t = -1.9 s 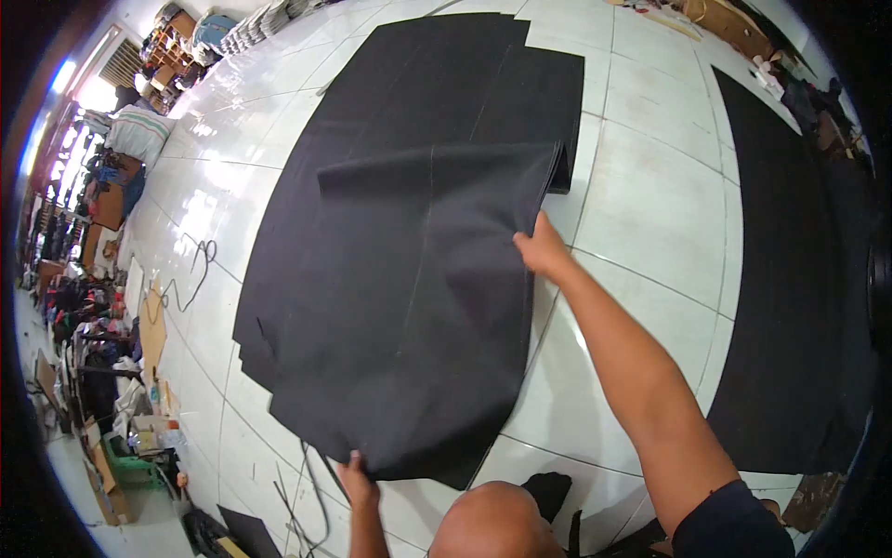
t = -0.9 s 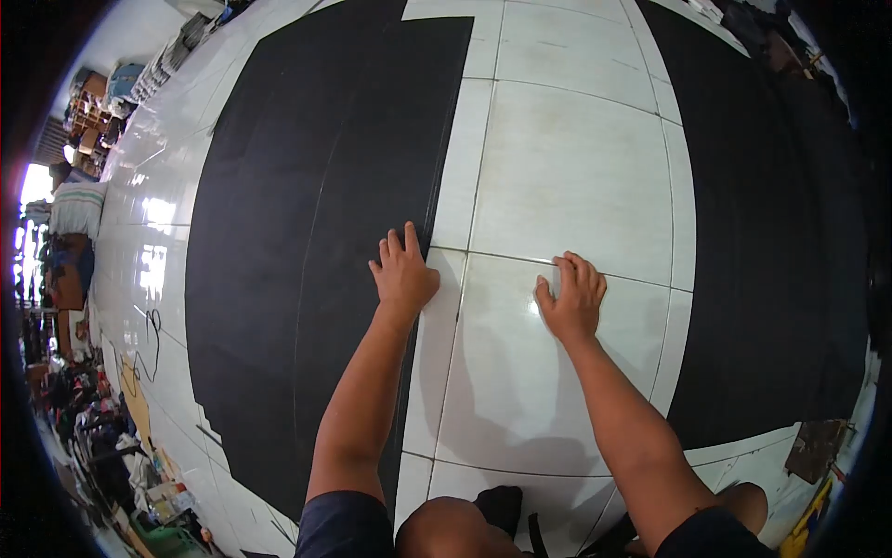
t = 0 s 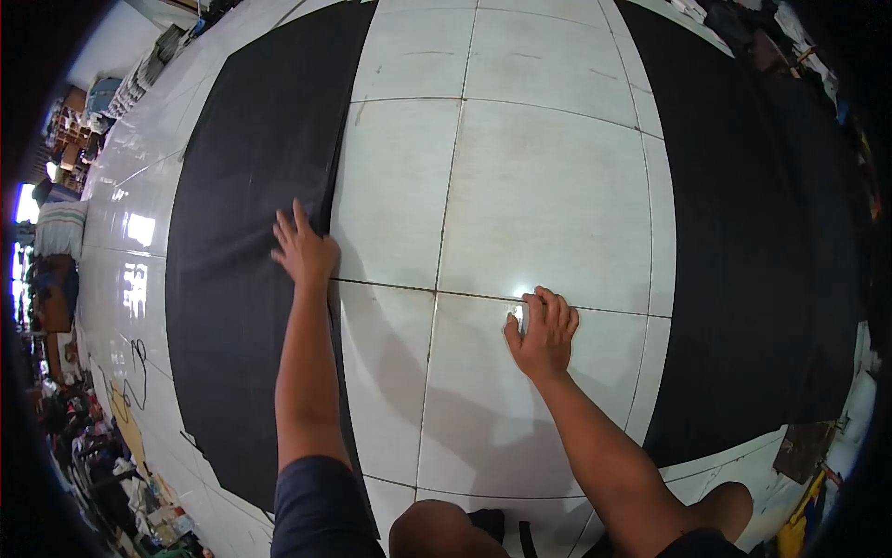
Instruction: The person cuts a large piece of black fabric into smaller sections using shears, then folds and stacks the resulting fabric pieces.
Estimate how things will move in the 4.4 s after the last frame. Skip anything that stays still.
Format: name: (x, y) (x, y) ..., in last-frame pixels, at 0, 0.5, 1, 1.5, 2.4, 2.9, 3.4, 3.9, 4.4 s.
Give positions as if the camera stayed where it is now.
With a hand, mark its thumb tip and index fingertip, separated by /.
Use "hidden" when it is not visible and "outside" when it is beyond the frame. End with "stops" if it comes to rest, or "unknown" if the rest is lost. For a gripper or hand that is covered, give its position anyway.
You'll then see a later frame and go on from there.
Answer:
black fabric panel with chalk line: (265, 244) (250, 246) (248, 261) (240, 266) (315, 426) stops
large black fabric sheet: (760, 237) (760, 237) (760, 237) (760, 237) (760, 237) (801, 315) (811, 314) (790, 297) (741, 308)
left hand: (317, 242)/(297, 210) (306, 320)/(293, 292) (306, 336)/(288, 314) (311, 343)/(296, 332) (573, 412)/(550, 405) (654, 455)/(634, 435) (680, 330)/(664, 304) (490, 303)/(482, 297) (371, 403)/(360, 396)
right hand: (515, 319)/(529, 299) (514, 318)/(530, 299) (515, 317)/(530, 299) (514, 319)/(530, 300) (690, 473)/(692, 445) (698, 452)/(702, 441) (741, 431)/(746, 425) (789, 414)/(798, 401) (712, 432)/(713, 421)

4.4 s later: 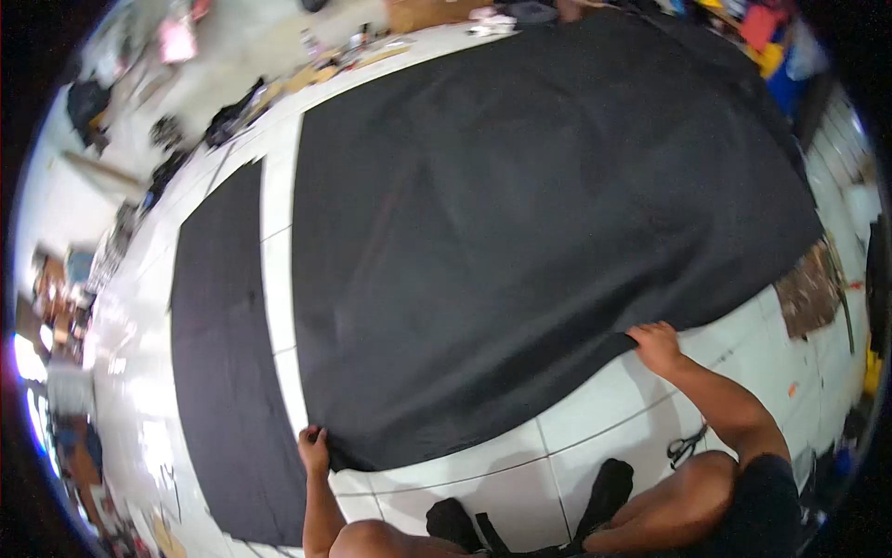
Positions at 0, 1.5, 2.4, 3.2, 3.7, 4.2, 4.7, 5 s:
black fabric panel with chalk line: (223, 356) (223, 356) (212, 377) (322, 368) (354, 356) (373, 327) (385, 311) (382, 294)
large black fabric sheet: (557, 223) (428, 273) (460, 251) stops
left hand: (322, 431)/(314, 429) (281, 446)/(269, 446) (217, 437)/(221, 440) (386, 504)/(396, 503) (296, 501)/(282, 509) (278, 456)/(275, 458) (296, 461)/(292, 461) (294, 448)/(289, 446)
right hand: (637, 344)/(627, 333) (632, 383)/(617, 346) (622, 389)/(616, 346) (437, 427)/(451, 412) (479, 426)/(486, 410) (464, 392)/(472, 392) (464, 397)/(489, 388) (469, 365)/(489, 338)

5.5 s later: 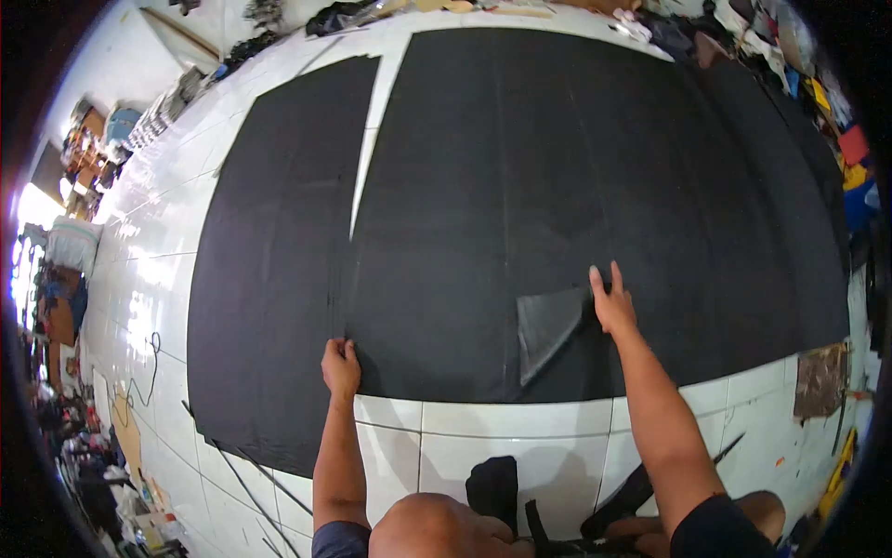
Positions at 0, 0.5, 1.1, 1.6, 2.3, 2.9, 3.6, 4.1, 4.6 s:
black fabric panel with chalk line: (495, 209) (492, 213) (498, 262) (493, 267) (500, 283) (502, 270) (496, 217) (491, 208) (492, 206)
left hand: (349, 342)/(341, 342) (347, 340)/(330, 339) (359, 350)/(345, 351) (350, 392)/(338, 381) (340, 389)/(336, 381) (339, 387)/(335, 379) (342, 379)/(336, 370) (343, 369)/(338, 359) (342, 370)/(339, 361)
right hand: (592, 271)/(616, 266) (600, 285)/(611, 306) (604, 328)/(614, 325) (606, 330)/(612, 328) (602, 334)/(616, 329) (599, 328)/(615, 331) (605, 329)/(620, 323) (609, 323)/(618, 326) (609, 320)/(617, 326)

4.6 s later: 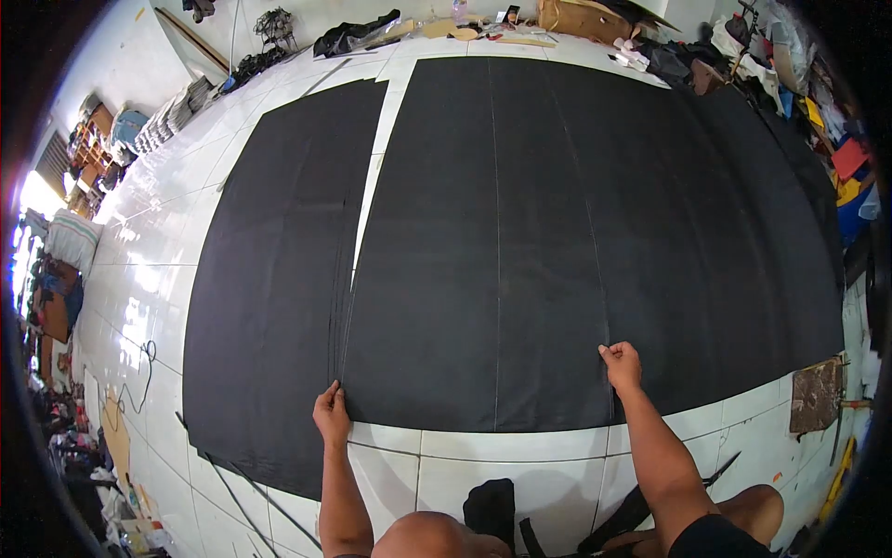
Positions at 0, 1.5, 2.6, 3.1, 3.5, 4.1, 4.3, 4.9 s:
black fabric panel with chalk line: (491, 237) (494, 307) (486, 245) (486, 248) (482, 270) stops
left hand: (339, 392)/(336, 383) (341, 398)/(334, 385) (336, 403)/(334, 397) (336, 405)/(337, 404) (338, 418)/(333, 407) (337, 410)/(338, 409) stops

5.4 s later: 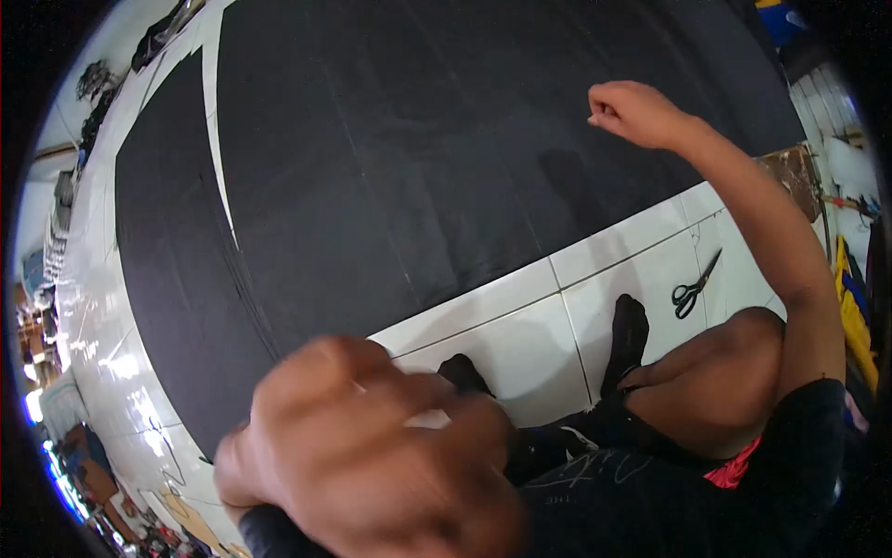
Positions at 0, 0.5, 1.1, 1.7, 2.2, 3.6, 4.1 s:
black-handled shears: (695, 287) (695, 287) (695, 287) (693, 296) (694, 294) (578, 319) (561, 310)
left hand: (466, 430)/(464, 436) (760, 307)/(781, 281) (510, 268)/(509, 247) (528, 261)/(533, 242) (534, 263)/(536, 257) (544, 258)/(546, 249) (546, 257)/(548, 250)
right hand: (598, 131)/(610, 122) (658, 205)/(664, 198) (688, 198)/(694, 195) (682, 294)/(693, 301) (686, 290)/(687, 301) (595, 342)/(600, 350) (568, 328)/(577, 333)

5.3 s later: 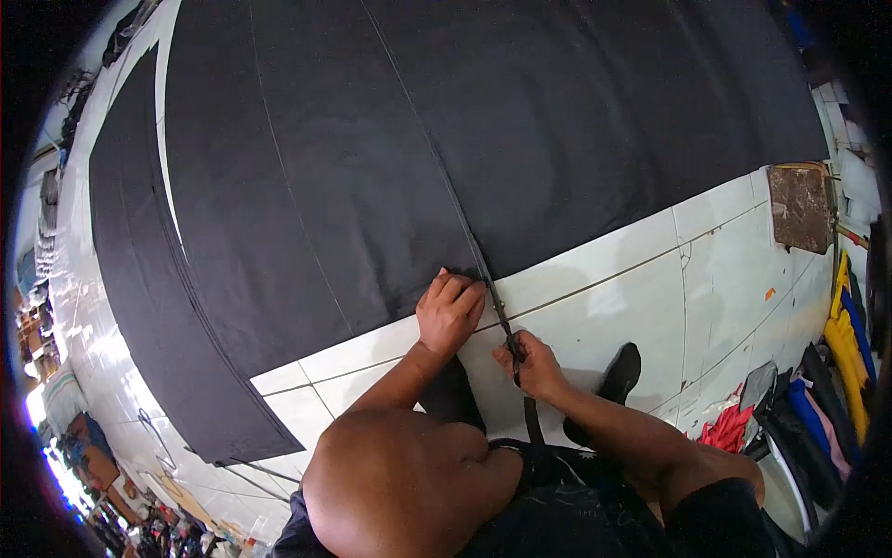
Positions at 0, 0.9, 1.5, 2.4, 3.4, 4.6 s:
black-handled shears: (499, 307) (491, 283) (481, 266) (471, 242) (455, 203) (412, 98)
left hand: (480, 293)/(482, 286) (476, 290)/(477, 283) (480, 306)/(480, 284) stops
right hand: (499, 351)/(506, 354) (485, 330)/(499, 336) (473, 310)/(496, 320) (464, 286)/(485, 299) (442, 239)/(473, 259) (397, 125)/(429, 144)

